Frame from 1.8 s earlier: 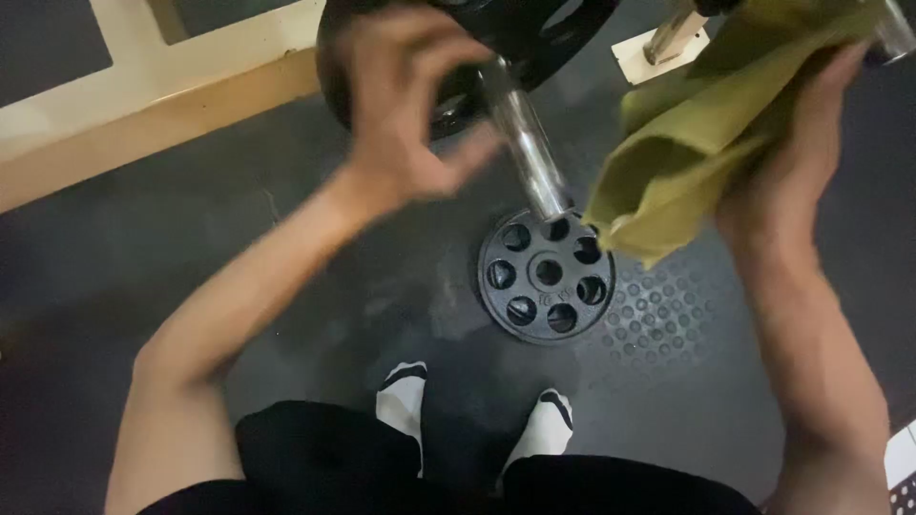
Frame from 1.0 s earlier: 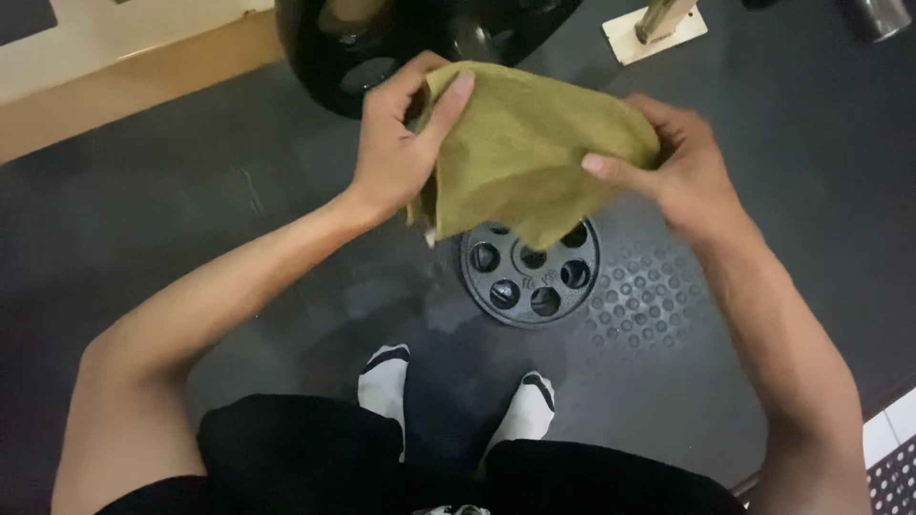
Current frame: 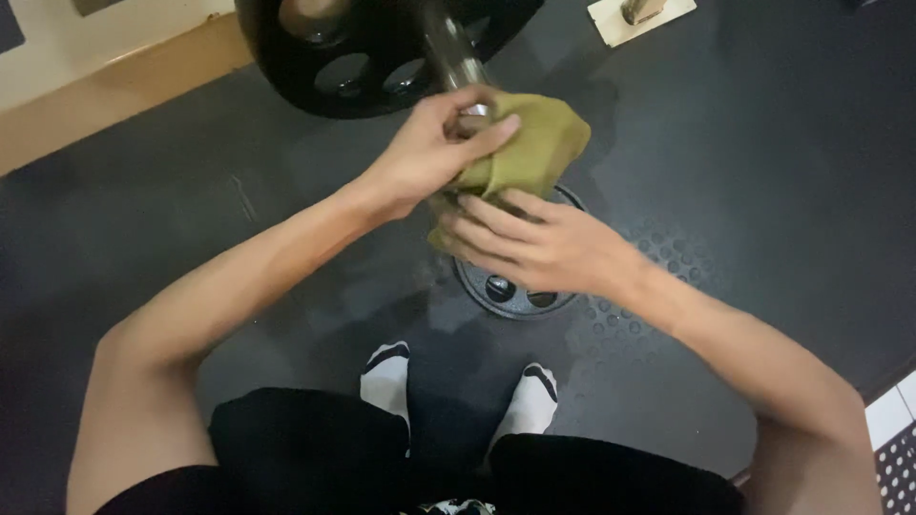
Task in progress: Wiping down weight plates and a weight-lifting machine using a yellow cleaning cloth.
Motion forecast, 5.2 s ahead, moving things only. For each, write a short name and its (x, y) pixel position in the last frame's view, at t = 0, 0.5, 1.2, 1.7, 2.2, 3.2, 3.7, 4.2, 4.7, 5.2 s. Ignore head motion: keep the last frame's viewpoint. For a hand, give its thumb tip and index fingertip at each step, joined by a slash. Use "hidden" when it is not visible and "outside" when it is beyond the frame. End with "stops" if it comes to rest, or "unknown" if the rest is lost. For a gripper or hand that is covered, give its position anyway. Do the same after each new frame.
yellow cleaning cloth: (522, 150) (501, 202) (525, 169) (517, 202) (524, 207) (539, 169) (593, 277) (643, 239) (538, 277) (540, 303)
left hand: (513, 128)/(517, 114) (501, 205)/(522, 144) (476, 148)/(474, 124) (493, 172)/(508, 161) (512, 195)/(522, 168) (439, 128)/(452, 107) (510, 226)/(536, 206) (547, 229)/(590, 206) (486, 357)/(504, 348) (494, 268)/(495, 262)
right hand: (495, 245)/(455, 236) (547, 189)/(541, 170) (596, 132)/(604, 118) (552, 198)/(552, 169) (551, 180)/(559, 171) (637, 164)/(663, 136) (697, 315)/(666, 259) (750, 235)/(753, 224) (607, 387)/(597, 371) (598, 320)/(598, 307)

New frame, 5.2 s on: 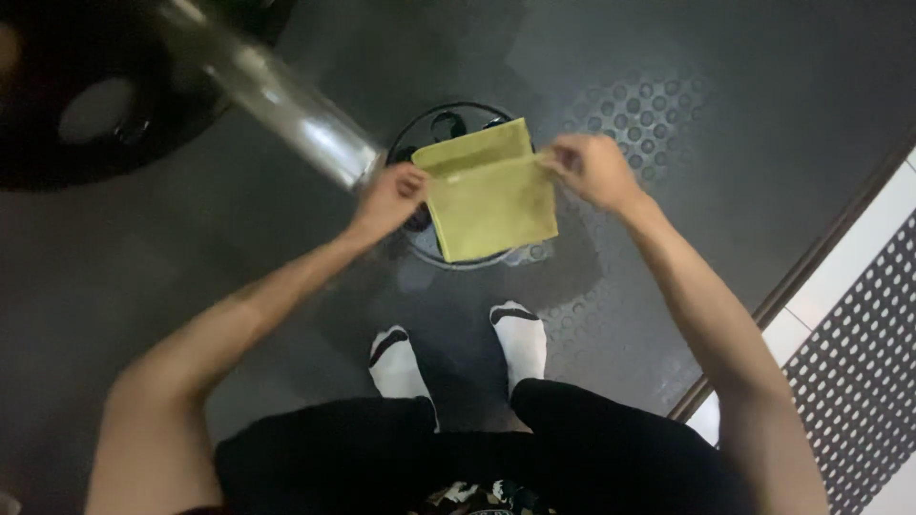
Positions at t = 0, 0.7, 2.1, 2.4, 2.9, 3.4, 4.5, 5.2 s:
yellow cleaning cloth: (487, 193) (479, 145) (92, 30) (128, 35) (164, 50) (242, 99) (314, 70) (187, 190)
left hand: (427, 188)/(426, 182) (444, 152)/(428, 133) (113, 62)/(159, 51) (92, 47)/(134, 34) (122, 51)/(162, 42) (246, 119)/(279, 100) (246, 72)/(266, 77) (248, 202)/(240, 184)
right hand: (545, 174)/(540, 161) (520, 113)/(520, 88) (18, 24)/outside outside/(92, 20) (56, 25)/outside (113, 103)/(173, 47) (223, 41)/(227, 50) (92, 217)/outside

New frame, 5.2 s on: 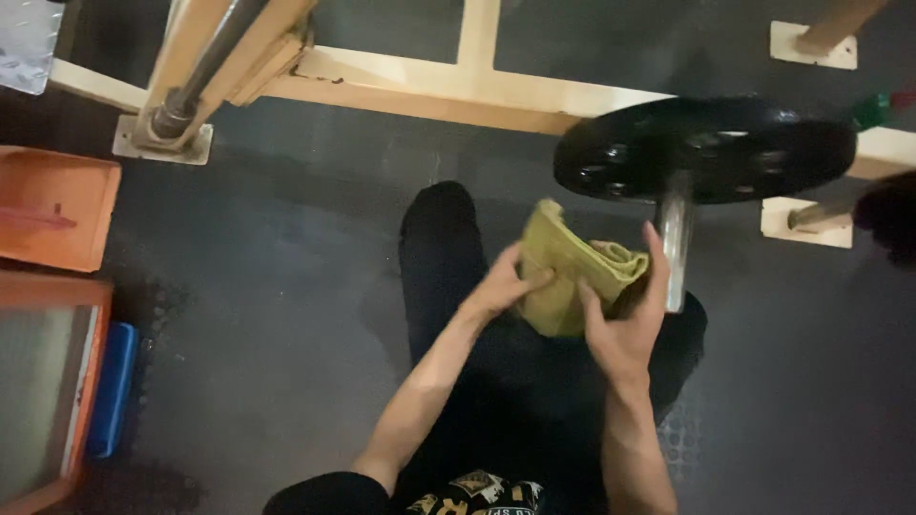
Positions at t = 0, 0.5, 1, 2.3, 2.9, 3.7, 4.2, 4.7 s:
yellow cleaning cloth: (575, 272) (497, 65) (386, 45) (482, 36) (493, 78) (502, 91) (472, 189) (763, 436)
left hand: (554, 278)/(551, 243) (412, 17)/outside outside (412, 22)/(424, 19) (414, 6)/(433, 14) (385, 8)/(394, 22) unknown
right hand: (580, 282)/(644, 226) (432, 90)/(447, 23) (374, 51)/(374, 32) outside (455, 113)/(486, 55) (479, 99)/(493, 53) (500, 219)/(495, 177) (712, 449)/(709, 434)

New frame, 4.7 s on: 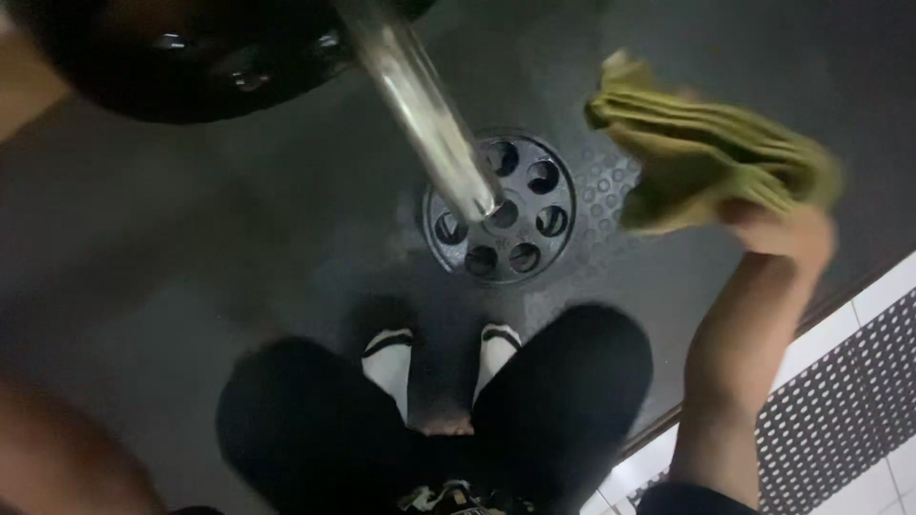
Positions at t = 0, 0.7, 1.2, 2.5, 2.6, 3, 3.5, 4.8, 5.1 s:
yellow cleaning cloth: (708, 150) (475, 179) (569, 216) (584, 299) (605, 283) (599, 179) (573, 159) (543, 3) (533, 155)
medium black weight plate marked 10: (501, 210) (501, 210) (497, 189) (487, 278) (490, 265) (481, 162) (454, 174) (444, 76) (392, 408)
right hand: (664, 204)/(656, 191) (429, 206)/(435, 165) (554, 229)/(586, 209) (571, 286)/(586, 267) (585, 270)/(597, 252) (592, 173)/(594, 152) (546, 131)/(562, 114) outside unknown

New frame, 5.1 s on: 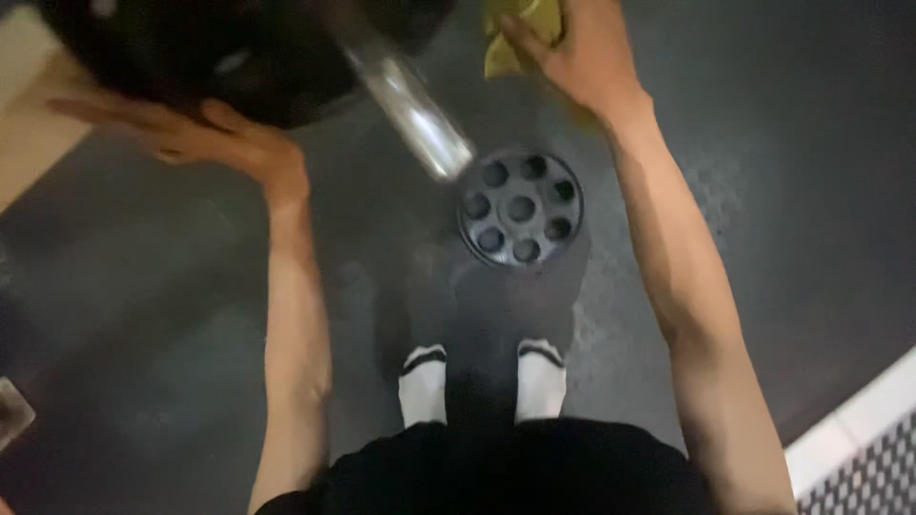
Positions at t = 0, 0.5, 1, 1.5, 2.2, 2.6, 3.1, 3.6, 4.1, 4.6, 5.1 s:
yellow cleaning cloth: (543, 135) (573, 273) (586, 291) (585, 397) (575, 431) (564, 319) (544, 255) (504, 211) (505, 217) (521, 281) (499, 351)
small black weight plate with round holes: (521, 209) (512, 272) (521, 294) (515, 362) (507, 406) (475, 329) (444, 286) (403, 288) (398, 295) stops
left hand: (211, 113)/(123, 111) (464, 265)/(447, 229) (473, 286)/(459, 246) (457, 361)/(455, 336) (461, 412)/(441, 396) (421, 371)/(376, 354) (408, 335)/(305, 309) (333, 287)/(191, 321) (295, 295)/(174, 284) (307, 240)/(183, 233) (279, 281)/(134, 213)

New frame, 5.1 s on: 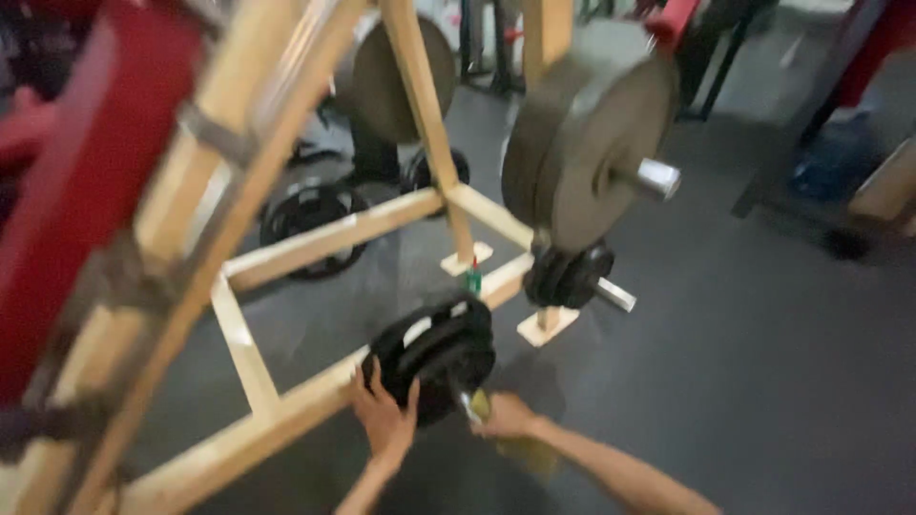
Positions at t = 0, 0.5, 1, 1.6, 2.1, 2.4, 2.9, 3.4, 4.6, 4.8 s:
yellow cleaning cloth: (512, 436) outside outside outside outside outside hidden hidden hidden hidden
left hand: (414, 383)/(371, 359) (446, 500)/(430, 500) outside outside outside outside unknown
right hand: (472, 428)/(483, 418) (459, 493)/(466, 490) outside outside outside outside unknown

